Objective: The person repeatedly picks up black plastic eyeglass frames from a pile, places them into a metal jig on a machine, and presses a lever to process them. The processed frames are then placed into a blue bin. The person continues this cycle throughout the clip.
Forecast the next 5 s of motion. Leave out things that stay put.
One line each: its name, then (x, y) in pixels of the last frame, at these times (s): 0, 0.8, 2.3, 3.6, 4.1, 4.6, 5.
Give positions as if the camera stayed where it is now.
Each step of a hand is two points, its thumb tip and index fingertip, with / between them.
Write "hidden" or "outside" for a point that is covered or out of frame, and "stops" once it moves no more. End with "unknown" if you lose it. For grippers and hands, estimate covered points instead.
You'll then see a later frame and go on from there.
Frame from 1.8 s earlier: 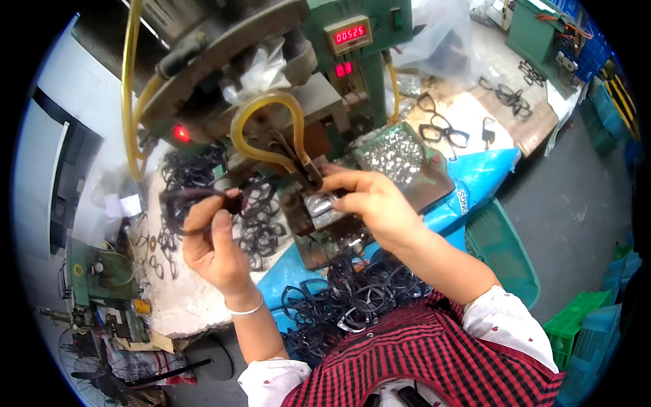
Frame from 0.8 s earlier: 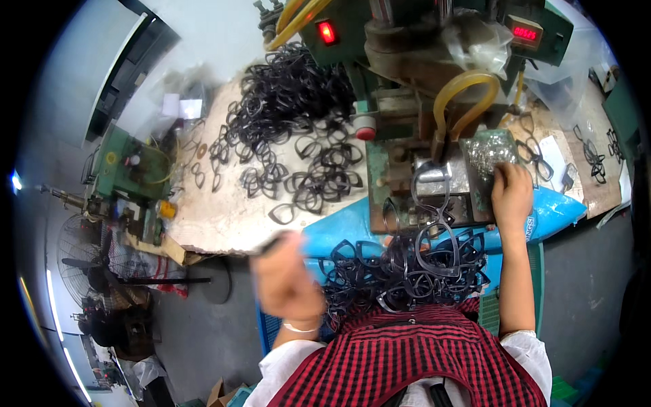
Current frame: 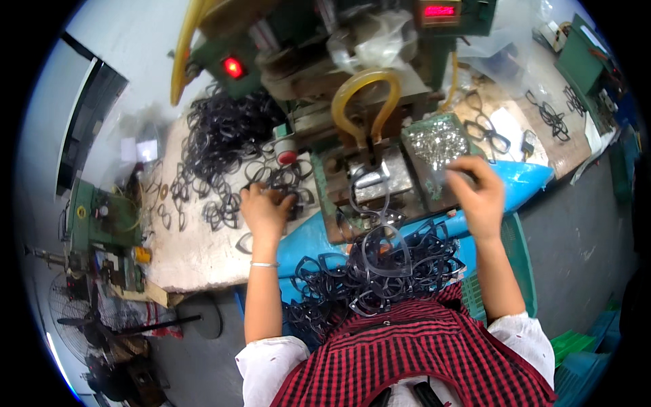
black plastic eyeglass frame: (280, 201) (231, 169) (393, 214) (393, 214) hidden hidden hidden
black plastic eyeglass frame: hidden hidden hidden (299, 230) (378, 223) stops
left hand: (286, 198)/(279, 196) (250, 187)/(255, 178) (262, 249)/(252, 230) (322, 218)/(325, 208) (377, 234)/(384, 222) (194, 265)/(188, 255) (288, 207)/(284, 195)
right hand: (449, 176)/(451, 168) (373, 178)/(385, 133) (434, 160)/(435, 151) (381, 189)/(385, 137) (448, 184)/(448, 179) (451, 168)/(452, 161) (461, 181)/(461, 176)

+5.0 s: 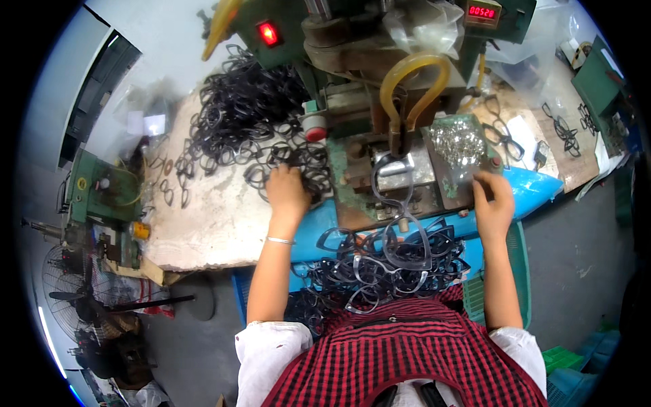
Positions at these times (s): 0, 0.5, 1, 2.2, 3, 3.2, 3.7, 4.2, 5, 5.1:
black plastic eyeglass frame: (290, 175) (264, 174) (258, 156) (403, 211) (403, 211) (403, 211) hidden hidden hidden hidden
black plastic eyeglass frame: hidden hidden hidden hidden (274, 162) (276, 198) (345, 192) (415, 205) (402, 209) (403, 211)
left hand: (300, 190)/(297, 177) (263, 167)/(259, 169) (258, 138)/(279, 131) (257, 215)/(252, 208) (256, 161)/(267, 163) (254, 197)/(268, 196) (366, 179)/(342, 192) (434, 259)/(412, 257) (422, 264)/(405, 250) (414, 270)/(396, 250)
right hand: (479, 184)/(480, 179) (420, 149)/(425, 128) (407, 156)/(418, 119) (475, 166)/(476, 161) (431, 152)/(434, 128) (410, 152)/(424, 120) (409, 173)/(421, 126) (505, 150)/(517, 131) (490, 160)/(493, 158) (491, 160)/(494, 159)

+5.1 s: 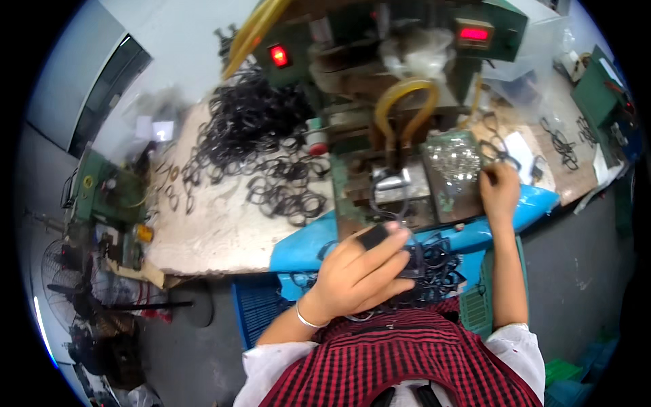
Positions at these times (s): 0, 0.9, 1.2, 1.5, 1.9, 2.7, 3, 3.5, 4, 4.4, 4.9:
black plastic eyeglass frame: hidden hidden (286, 188) (279, 178) (332, 197) (396, 224) (398, 224) (398, 224) (398, 224) hidden hidden
black plastic eyeglass frame: hidden hidden hidden hidden hidden hidden hidden (285, 185) (294, 197) (276, 155) (396, 242)
left hand: (407, 277)/(390, 258) (302, 161)/(296, 159) (285, 168)/(285, 173) (262, 178)/(264, 169) (342, 197)/(351, 192) (386, 265)/(390, 243) (238, 203)/(233, 190) (288, 186)/(286, 180) (275, 187)/(285, 182) (278, 145)/(285, 132) (385, 212)/(399, 220)
right hand: (486, 174)/(488, 173) (485, 204)/(487, 196) (436, 162)/(435, 153) (408, 167)/(414, 142) (404, 186)/(415, 141) (453, 186)/(457, 183) (463, 173)/(466, 164) (483, 206)/(484, 201) (413, 168)/(419, 150) (395, 172)/(414, 139) (419, 171)/(425, 131)

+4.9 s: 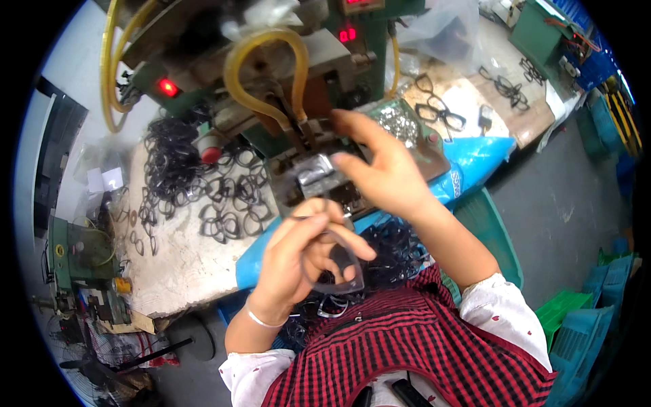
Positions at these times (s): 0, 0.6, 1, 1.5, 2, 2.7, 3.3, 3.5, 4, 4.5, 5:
black plastic eyeglass frame: (328, 234) (335, 222) (333, 212) (333, 212) (333, 212) hidden hidden hidden hidden hidden hidden
black plastic eyeglass frame: hidden hidden hidden hidden (220, 235) (335, 225) (331, 212) (332, 213) (332, 213) (332, 213) hidden
black plastic eyeglass frame: hidden hidden hidden hidden hidden hidden hidden hidden (236, 214) (230, 210) (205, 200)
left hand: (313, 206)/(331, 209) (325, 202)/(349, 216) (219, 206)/(211, 196) (245, 197)/(250, 197) (222, 231)/(236, 240) (319, 209)/(332, 221) (335, 239)/(362, 245) (326, 316)/(327, 294) (241, 212)/(242, 204) (214, 203)/(222, 196) (234, 189)/(234, 184)
right hand: (345, 153)/(342, 111) (405, 161)/(410, 157) (407, 148)/(408, 142) (438, 166)/(438, 159) (338, 153)/(336, 147) (362, 144)/(363, 104) (416, 165)/(420, 163) (414, 160)/(417, 156) (420, 160)/(420, 153) (334, 154)/(336, 127) (324, 174)/(332, 122)

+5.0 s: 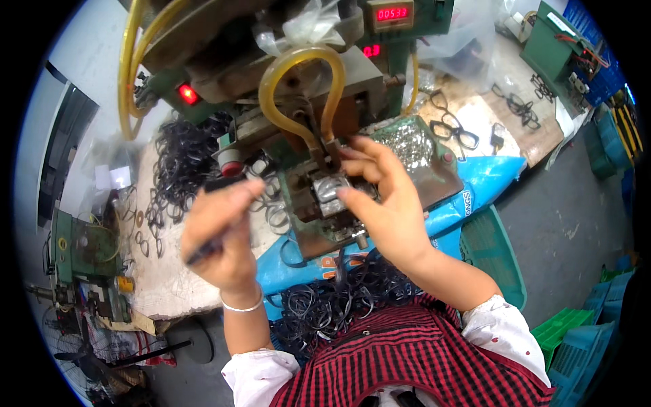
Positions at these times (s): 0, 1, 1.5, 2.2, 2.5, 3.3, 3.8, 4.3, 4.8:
black plastic eyeglass frame: (219, 219) (349, 233) (349, 233) (349, 233) hidden hidden hidden hidden hidden
black plastic eyeglass frame: hidden hidden (222, 229) (223, 223) (204, 191) (347, 234) stops
black plastic eyeglass frame: hidden hidden hidden hidden hidden (218, 227) (218, 227) (222, 229) (238, 219)
left hand: (250, 210)/(251, 205) (196, 292)/(184, 281) (222, 217)/(218, 221) (234, 233)/(237, 229) (214, 203)/(215, 199) (347, 248)/(353, 236) (195, 231)/(188, 230) (212, 227)/(215, 231) (226, 225)/(227, 214)
right hand: (341, 195)/(349, 141) (418, 155)/(419, 151) (447, 177)/(448, 170) (351, 172)/(358, 139) (337, 182)/(342, 142) (415, 180)/(418, 176) (418, 164)/(420, 158) (441, 185)/(441, 179) (351, 176)/(361, 143)

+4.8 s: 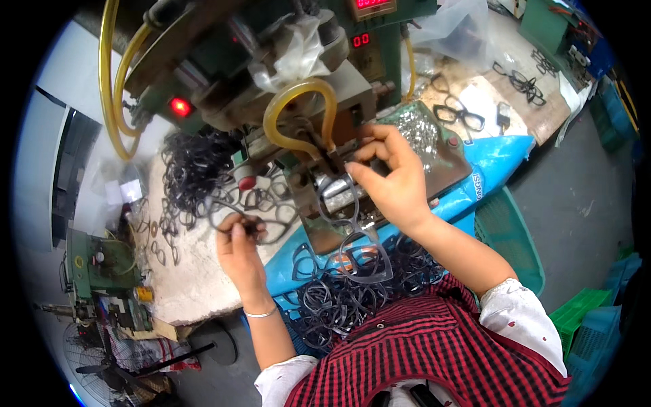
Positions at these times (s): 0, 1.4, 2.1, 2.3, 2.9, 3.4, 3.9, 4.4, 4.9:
black plastic eyeglass frame: (247, 220) (354, 226) (354, 226) (354, 226) hidden hidden hidden hidden hidden
black plastic eyeglass frame: (239, 233) (239, 233) (242, 225) (245, 205) (207, 203) (352, 226) stops
black plastic eyeglass frame: hidden hidden hidden hidden hidden hidden hidden (255, 210) (253, 225)
left hand: (236, 227)/(236, 216) (227, 259)/(215, 249) (228, 214)/(229, 214) (234, 215)/(237, 208) (231, 214)/(236, 201) (353, 238)/(359, 230) (273, 275)/(258, 261) (264, 221)/(254, 214) (236, 216)/(245, 214)
right hand: (354, 168)/(362, 134) (439, 155)/(443, 153) (428, 164)/(425, 155) (365, 157)/(362, 142) (341, 182)/(346, 133) (437, 166)/(442, 145) (417, 149)/(421, 141) (431, 154)/(434, 151) (371, 154)/(370, 146)

